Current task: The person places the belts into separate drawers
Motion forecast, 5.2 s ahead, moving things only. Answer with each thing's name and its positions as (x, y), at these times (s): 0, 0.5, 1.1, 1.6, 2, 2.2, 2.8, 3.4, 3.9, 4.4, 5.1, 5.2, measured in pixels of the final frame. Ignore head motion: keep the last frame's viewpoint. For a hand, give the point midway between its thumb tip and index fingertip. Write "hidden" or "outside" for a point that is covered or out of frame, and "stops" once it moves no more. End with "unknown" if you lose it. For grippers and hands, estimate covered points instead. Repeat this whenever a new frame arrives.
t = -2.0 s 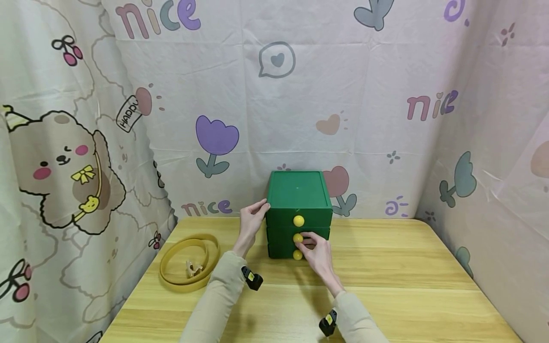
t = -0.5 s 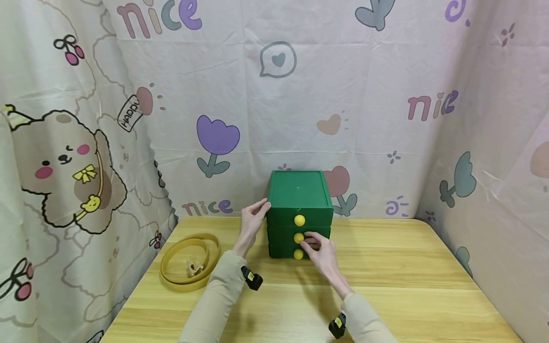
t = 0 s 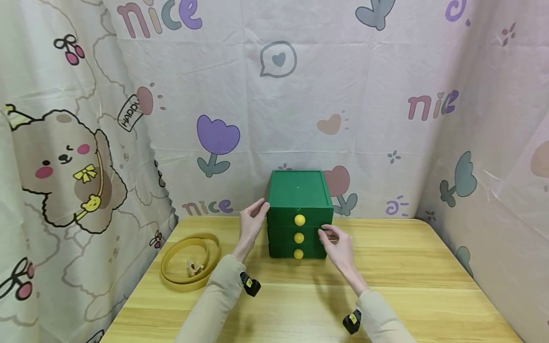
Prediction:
left hand: (260, 203) (259, 219) (281, 251) (293, 259) (295, 258) (294, 257) (295, 257) (296, 260) (296, 263) (296, 267) (297, 271) (297, 272)
right hand: (315, 231) (329, 214) (324, 201) stops

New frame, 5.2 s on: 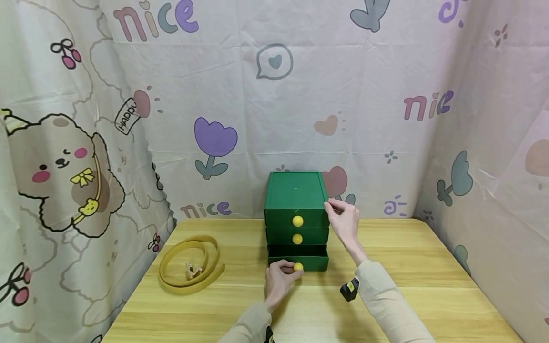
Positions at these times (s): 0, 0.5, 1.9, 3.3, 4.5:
green drawer with yellow knob: (298, 258) (298, 260) (298, 264) (298, 268) (299, 271)
left hand: (295, 273) (295, 276) (295, 284) (295, 294) (297, 301)

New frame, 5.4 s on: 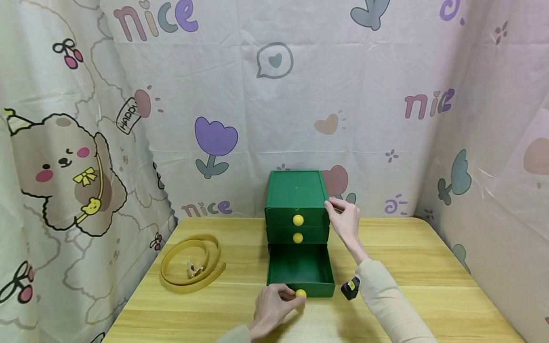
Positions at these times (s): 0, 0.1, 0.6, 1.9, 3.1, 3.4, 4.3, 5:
left hand: (296, 302) (295, 302) (279, 282) (213, 256) (204, 266) (202, 268) (210, 267) (210, 268)

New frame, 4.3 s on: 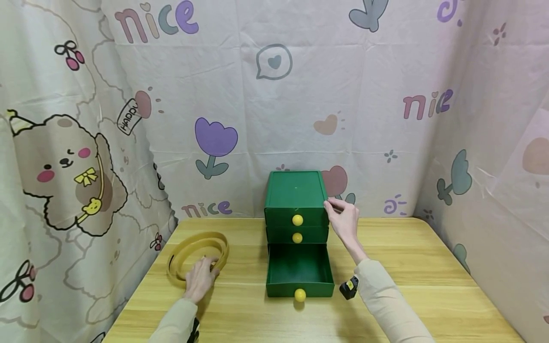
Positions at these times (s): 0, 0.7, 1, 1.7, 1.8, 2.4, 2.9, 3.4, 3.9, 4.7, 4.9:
coiled yellow belt: (198, 259) (199, 257) (201, 255) (210, 249) (211, 248) (217, 244) (222, 243) (227, 242) (230, 245) (242, 253) (248, 255)
left hand: (210, 267) (209, 268) (210, 268) (211, 262) (212, 262) (216, 259) (217, 258) (218, 257) (216, 260) (225, 268) (231, 270)

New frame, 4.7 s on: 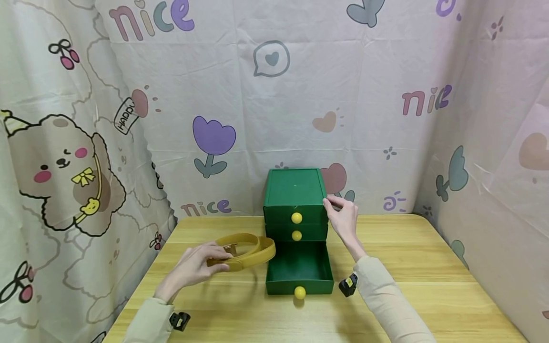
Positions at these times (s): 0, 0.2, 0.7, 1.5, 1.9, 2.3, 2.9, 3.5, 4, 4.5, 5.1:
coiled yellow belt: (241, 252) (247, 253) (260, 256) (280, 261) (297, 265) (292, 260) (299, 264) (300, 261) stops
left hand: (225, 267) (230, 268) (249, 274) (277, 282) (287, 282) (285, 281) (302, 285) (296, 278) (290, 274) stops

